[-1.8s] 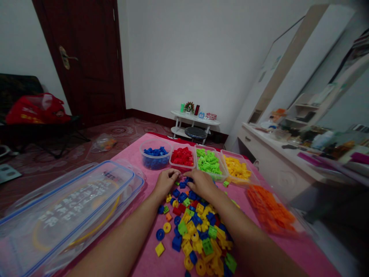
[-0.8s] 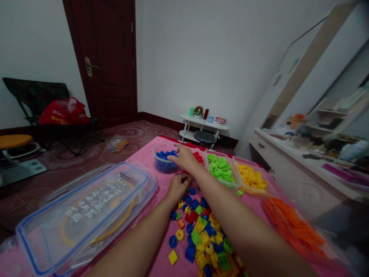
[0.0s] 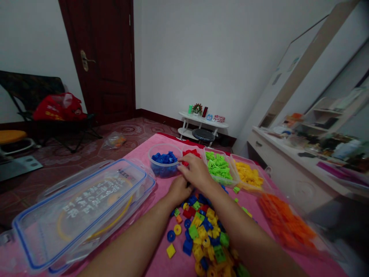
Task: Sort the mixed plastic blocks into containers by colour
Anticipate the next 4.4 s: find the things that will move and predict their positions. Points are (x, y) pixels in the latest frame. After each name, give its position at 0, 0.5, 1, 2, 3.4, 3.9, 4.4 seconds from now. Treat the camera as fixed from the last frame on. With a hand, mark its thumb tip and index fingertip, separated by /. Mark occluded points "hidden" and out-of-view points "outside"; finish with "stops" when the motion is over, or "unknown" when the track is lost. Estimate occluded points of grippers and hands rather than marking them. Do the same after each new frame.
handful of blue blocks: hidden hidden (197, 193) (201, 183) hidden (192, 184) (196, 184)
left hand: (195, 184)/(198, 180) (197, 185)/(199, 186) (207, 205)/(208, 201) (200, 180)/(206, 178) (189, 204)/(193, 196) (189, 187)/(191, 186) (190, 197)/(199, 198)
right hand: (181, 167)/(179, 162) (230, 193)/(227, 187) (232, 194)/(228, 190) (219, 209)/(211, 202) (208, 194)/(197, 182) (208, 193)/(207, 192) (207, 200)/(200, 190)

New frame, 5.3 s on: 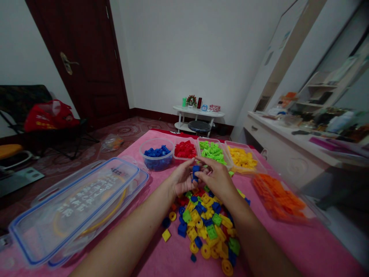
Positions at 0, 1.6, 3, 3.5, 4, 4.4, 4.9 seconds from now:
handful of blue blocks: hidden hidden hidden hidden (198, 168) (204, 171) (174, 147)
left hand: (196, 160)/(203, 167) (207, 192)/(209, 188) unknown
right hand: (198, 171)/(195, 157) (225, 195)/(221, 190) (243, 156)/(238, 155) (219, 187)/(215, 180) (211, 184)/(206, 178) (208, 174)/(206, 166) (220, 162)/(219, 157)

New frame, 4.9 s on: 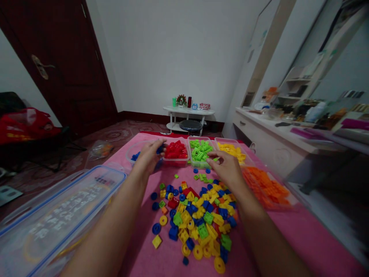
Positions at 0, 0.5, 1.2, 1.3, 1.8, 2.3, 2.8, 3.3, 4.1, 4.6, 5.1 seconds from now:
handful of green blocks: (203, 178) (203, 178) (203, 178) (203, 178) (203, 178) (203, 178) (203, 178) (203, 178) (195, 169) (198, 168) (201, 148)
left hand: (164, 141)/(166, 142) (189, 164)/(195, 163) (192, 176)/(198, 175) (193, 178)/(200, 179) (191, 172)/(195, 171) (196, 161)/(200, 167) (159, 140)/(160, 139) (200, 181)/(201, 174) (200, 167)/(199, 171) (196, 160)/(204, 166) (207, 142)/(207, 141)
right hand: (209, 159)/(207, 155) (212, 177)/(203, 169) (214, 177)/(211, 177) (214, 176)/(211, 175) (208, 187)/(204, 186) (197, 168)/(194, 165) (219, 161)/(216, 160) (215, 180)/(211, 178) (208, 177)/(207, 174) (202, 169)/(200, 161) (228, 169)/(222, 164)

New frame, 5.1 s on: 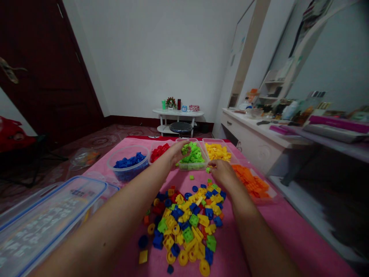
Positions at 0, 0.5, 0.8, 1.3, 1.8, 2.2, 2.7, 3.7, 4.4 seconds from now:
handful of green blocks: (191, 177) hidden hidden hidden (181, 180) (186, 176) (188, 146) hidden hidden
small green block: (208, 169) (205, 169) (199, 167) hidden hidden hidden hidden hidden hidden
handful of red blocks: hidden hidden hidden hidden hidden hidden hidden (193, 174) (188, 182)
left hand: (191, 143)/(192, 143) (195, 180)/(198, 183) (191, 180)/(194, 180) (190, 174)/(190, 175) (184, 166)/(190, 171) (185, 165)/(193, 171) (194, 139)/(195, 139) (160, 189)/(164, 187) (163, 199)/(164, 195)
right hand: (213, 169)/(208, 164) (207, 171)/(205, 168) (201, 169)/(201, 166) (205, 166)/(206, 162) (206, 175)/(205, 173) (194, 160)/(194, 158) (206, 154)/(204, 154) (193, 178)/(191, 174) (189, 186)/(185, 181)

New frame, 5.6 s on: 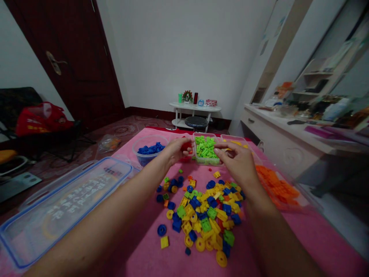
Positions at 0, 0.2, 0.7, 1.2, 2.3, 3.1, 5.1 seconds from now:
pile of mixed plastic blocks: (202, 213) (202, 213) (197, 206) (199, 210) (191, 198) (186, 200) (186, 200)
handful of yellow blocks: hidden hidden hidden hidden hidden (202, 171) (230, 144)
left hand: (191, 141)/(194, 144) (191, 133)/(192, 136) (262, 266)/(259, 223) (225, 188)/(224, 180) (221, 201)/(219, 189) (190, 180)/(194, 176) (187, 170)/(191, 166)
right hand: (216, 150)/(214, 148) (220, 149)/(218, 145) (243, 139)/(239, 137) (240, 142)/(236, 140) (239, 188)/(233, 181) (205, 171)/(198, 168) (225, 146)/(229, 138)

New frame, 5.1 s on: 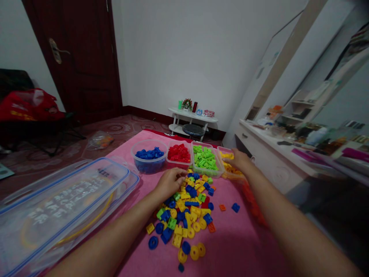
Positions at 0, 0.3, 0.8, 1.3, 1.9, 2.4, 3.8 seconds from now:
yellow square block: hidden hidden hidden (193, 174) (200, 175) (230, 158) hidden
left hand: (185, 178)/(189, 175) (189, 189)/(197, 182) (182, 185)/(187, 185) (190, 177)/(187, 176) (193, 184)/(195, 180) (185, 176)/(187, 170) (170, 179)/(174, 179)
right hand: (222, 158)/(226, 151) (206, 176)/(204, 170) (201, 188)/(196, 184) (192, 179)/(194, 174) (195, 180)/(193, 173) (228, 158)/(232, 149) (201, 199)/(195, 189)

